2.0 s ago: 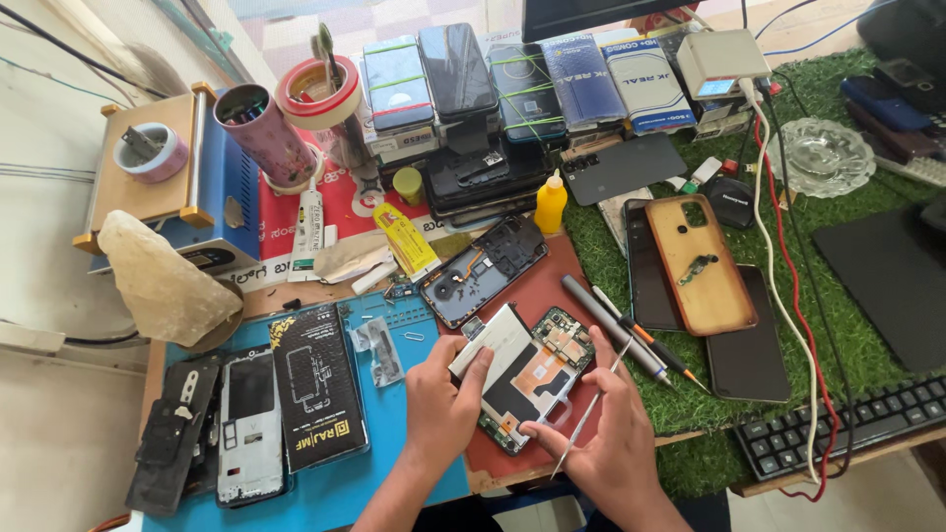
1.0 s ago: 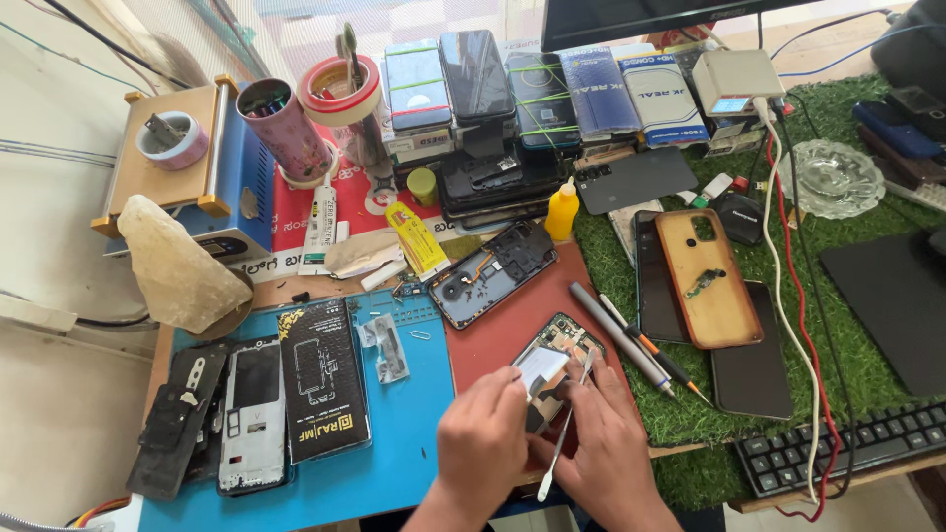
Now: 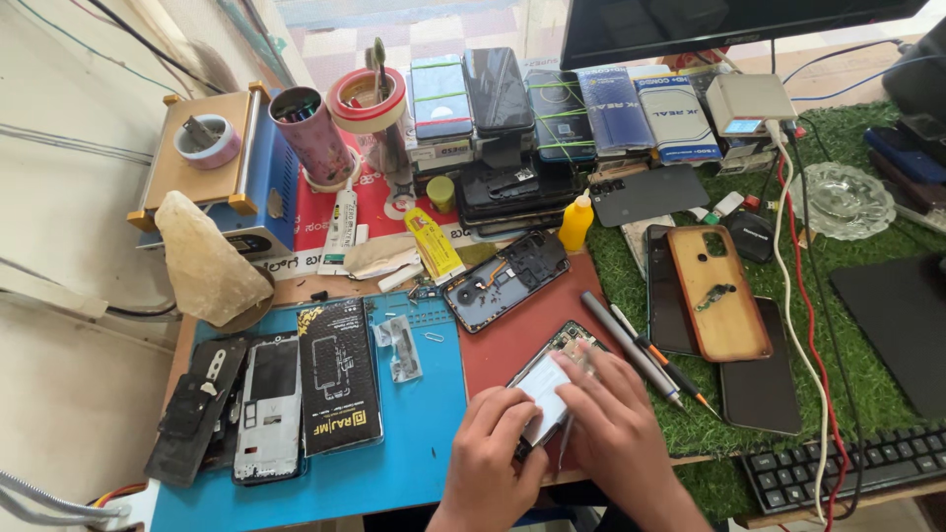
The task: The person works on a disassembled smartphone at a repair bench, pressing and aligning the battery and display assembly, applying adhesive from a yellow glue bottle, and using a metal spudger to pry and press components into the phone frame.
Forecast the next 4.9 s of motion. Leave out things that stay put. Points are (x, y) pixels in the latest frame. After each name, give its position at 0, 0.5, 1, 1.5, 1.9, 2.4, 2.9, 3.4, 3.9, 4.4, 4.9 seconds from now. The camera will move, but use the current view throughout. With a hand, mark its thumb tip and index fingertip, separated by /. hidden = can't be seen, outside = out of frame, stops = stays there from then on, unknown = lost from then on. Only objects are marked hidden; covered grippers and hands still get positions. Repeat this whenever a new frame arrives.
white and silver phone battery: (541, 396) (531, 402) (516, 373) (518, 371) (518, 370) (512, 359) (513, 355) stops
thin metal spudger: (571, 417) (573, 400) (567, 355) (561, 343) (535, 366) (563, 364) (559, 365) (563, 355) stops
left hand: (537, 447)/(535, 408) (514, 427)/(492, 375) (529, 415)/(489, 367) (528, 414)/(486, 357) (524, 415)/(497, 358) (515, 365)/(499, 351) (525, 336)/(513, 327) (521, 335)/(511, 334) (523, 335)/(513, 335) (525, 332)/(516, 324) (547, 331)/(521, 311)
right hand: (578, 412)/(566, 387) (568, 402)/(546, 388) (520, 371)/(521, 355) (513, 370)/(514, 355) (516, 374)/(510, 333) (528, 400)/(562, 350) (520, 400)/(564, 339) (519, 401)/(565, 331) (521, 399)/(563, 331) (521, 394)/(560, 325) (523, 387)/(561, 329)

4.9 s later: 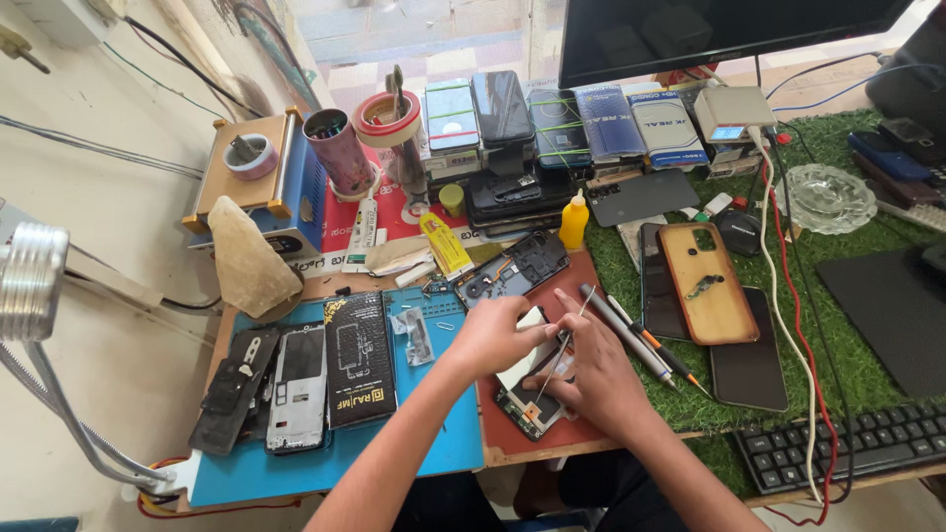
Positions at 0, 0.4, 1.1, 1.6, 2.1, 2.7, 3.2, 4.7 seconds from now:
white and silver phone battery: (523, 347) (517, 349) (517, 358) (519, 356) (533, 384) (549, 393) (539, 377) (540, 368)
opened smartphone body with exposed circuit board: (545, 380) (541, 382) (542, 389) (545, 386) (546, 384) (564, 383) (570, 392) (579, 390)
thin metal spudger: (565, 344) (562, 346) (559, 354) (559, 353) (554, 370) (581, 406) (576, 377) (549, 351)
left hand: (553, 329)/(529, 313) (545, 333)/(520, 338) (547, 333)/(520, 345) (546, 336)/(522, 345) (514, 343)/(528, 343) (538, 428)/(520, 383) (545, 429)/(513, 410) (583, 460)/(549, 405)
right hand: (531, 383)/(566, 325) (527, 385)/(563, 324) (528, 389)/(560, 328) (527, 387)/(557, 334) (561, 378)/(537, 361) (575, 412)/(560, 390) (575, 375)/(557, 368) (500, 366)/(528, 344)

